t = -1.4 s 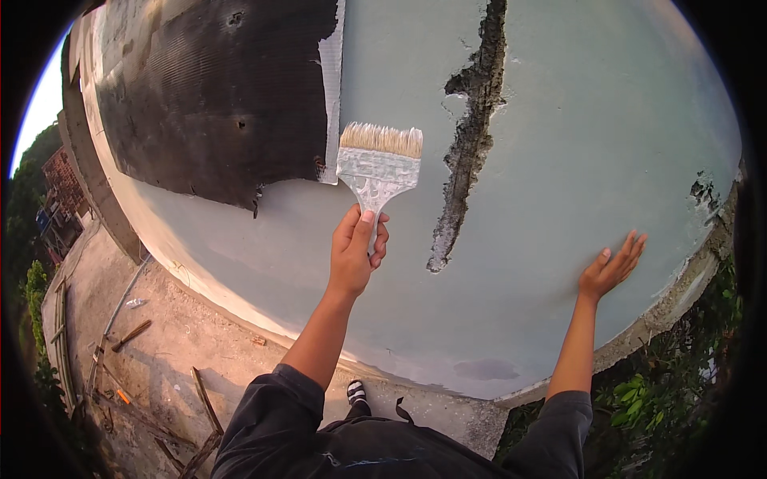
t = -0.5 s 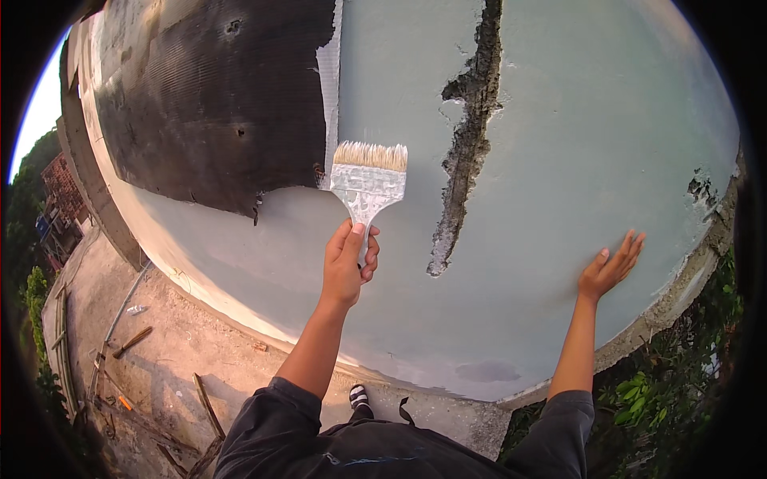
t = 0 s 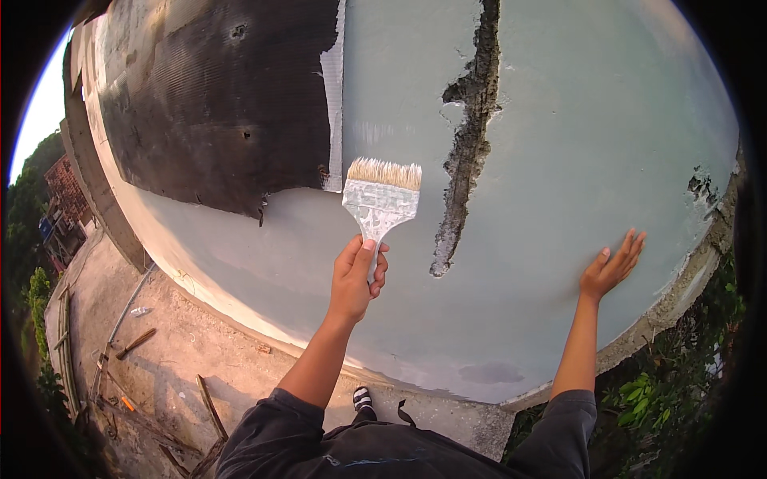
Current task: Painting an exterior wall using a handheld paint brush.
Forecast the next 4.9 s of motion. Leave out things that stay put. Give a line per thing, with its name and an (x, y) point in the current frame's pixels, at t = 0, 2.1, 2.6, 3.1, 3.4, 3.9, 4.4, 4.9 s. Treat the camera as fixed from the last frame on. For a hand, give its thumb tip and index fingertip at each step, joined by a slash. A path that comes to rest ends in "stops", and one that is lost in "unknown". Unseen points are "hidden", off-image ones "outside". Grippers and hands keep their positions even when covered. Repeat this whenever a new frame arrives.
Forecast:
wide white paint brush: (379, 207) (372, 207) (372, 204) (378, 211) (376, 173) (379, 178) (364, 213) (374, 220)
left hand: (368, 238)/(383, 249) (364, 234)/(377, 246) (365, 232)/(378, 243) (370, 240)/(384, 251) (370, 209)/(384, 222) (370, 216)/(385, 228) (359, 245)/(373, 257) (368, 248)/(381, 259)

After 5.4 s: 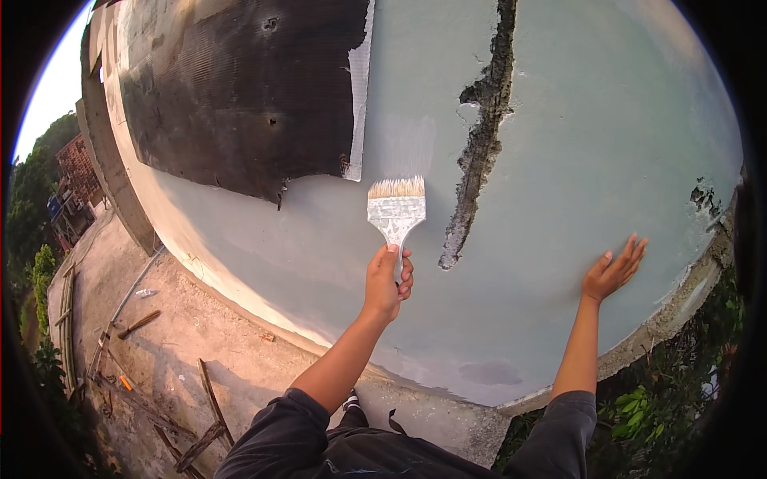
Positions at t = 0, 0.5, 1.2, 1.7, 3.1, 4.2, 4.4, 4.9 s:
wide white paint brush: (397, 216) (395, 195) (395, 202) (396, 173) (388, 201) (394, 192) (388, 213) (384, 203)
left hand: (394, 242)/(408, 251) (397, 224)/(412, 231) (400, 230)/(416, 237) (397, 205)/(413, 213) (375, 230)/(384, 243) (381, 225)/(393, 237) (379, 241)/(390, 251) (374, 232)/(388, 243)

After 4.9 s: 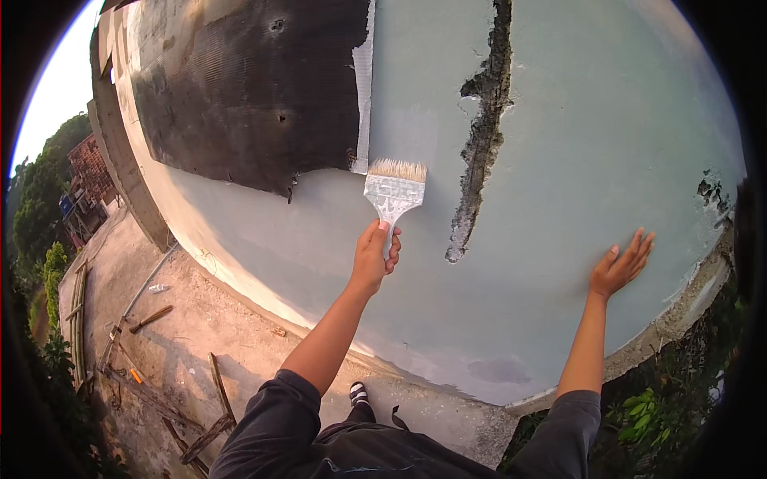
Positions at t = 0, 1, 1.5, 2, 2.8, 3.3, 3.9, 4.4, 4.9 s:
wide white paint brush: (393, 196) (400, 184) (395, 208) (392, 236) (399, 171) (399, 199) (392, 222) (393, 210) (388, 272)
left hand: (383, 225)/(396, 236) (395, 214)/(411, 222) (391, 236)/(406, 244) (381, 257)/(391, 268) (384, 197)/(395, 214) (382, 226)/(392, 243) (380, 245)/(389, 260) (379, 235)/(390, 252) (377, 289)/(382, 303)

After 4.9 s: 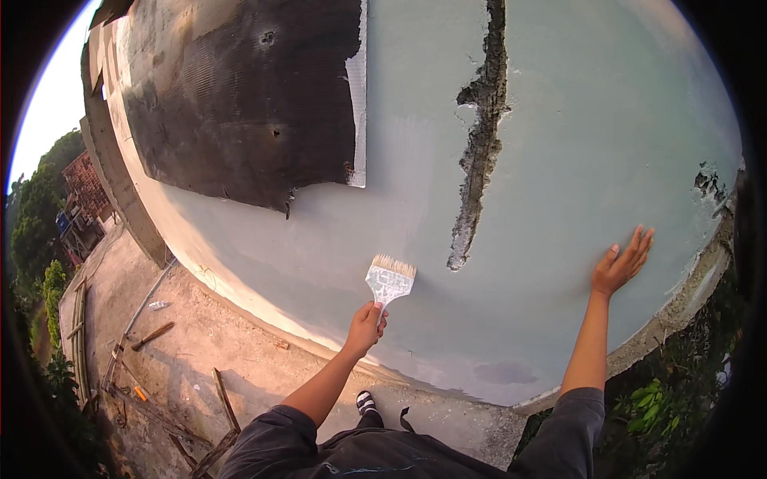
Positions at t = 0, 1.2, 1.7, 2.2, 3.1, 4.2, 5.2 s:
wide white paint brush: (388, 284) (394, 224) (390, 294) (395, 263) (393, 261) (384, 286) (386, 309)
left hand: (378, 302)/(384, 314) (379, 251)/(391, 267) (382, 311)/(390, 323) (386, 284)/(395, 299) (384, 281)/(393, 295) (377, 305)/(382, 319) (375, 325)/(377, 339)

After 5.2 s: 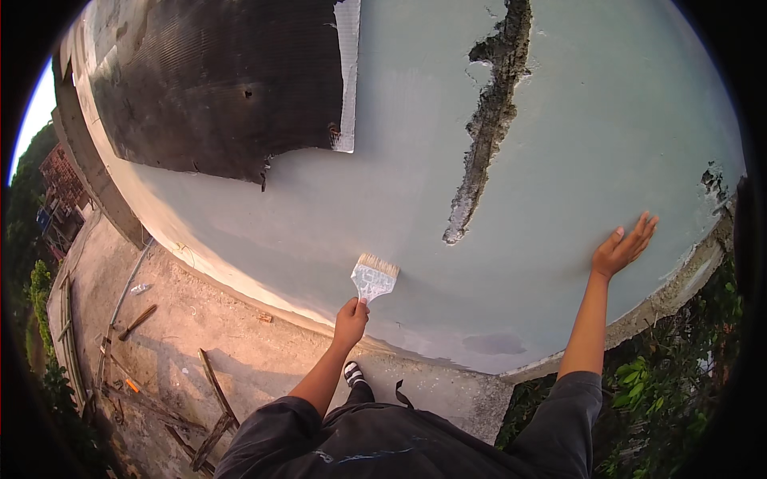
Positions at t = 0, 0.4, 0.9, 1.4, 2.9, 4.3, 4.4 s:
wide white paint brush: (373, 281) (367, 256) (366, 301) (372, 278) (383, 179) (394, 99) (390, 130)
left hand: (362, 299)/(364, 314) (359, 277)/(365, 291) (359, 315)/(364, 329) (363, 294)/(367, 307) (369, 208)/(382, 229) (381, 128)/(394, 158) (377, 160)/(389, 188)

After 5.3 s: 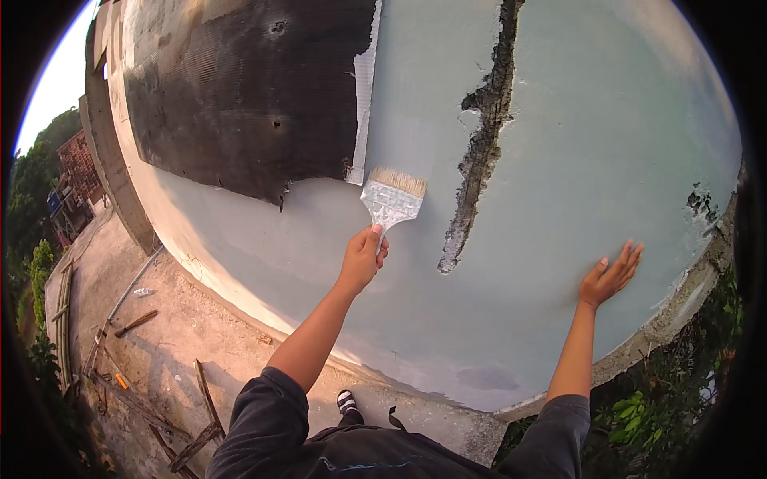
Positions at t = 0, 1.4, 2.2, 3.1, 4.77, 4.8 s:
wide white paint brush: (389, 205) (363, 305) (362, 315) (365, 335) (425, 227) (421, 235)
left hand: (377, 226)/(384, 248) (354, 319)/(358, 335) (356, 328)/(362, 344) (360, 345)/(364, 360) (414, 247)/(419, 267) (410, 258)/(415, 277)

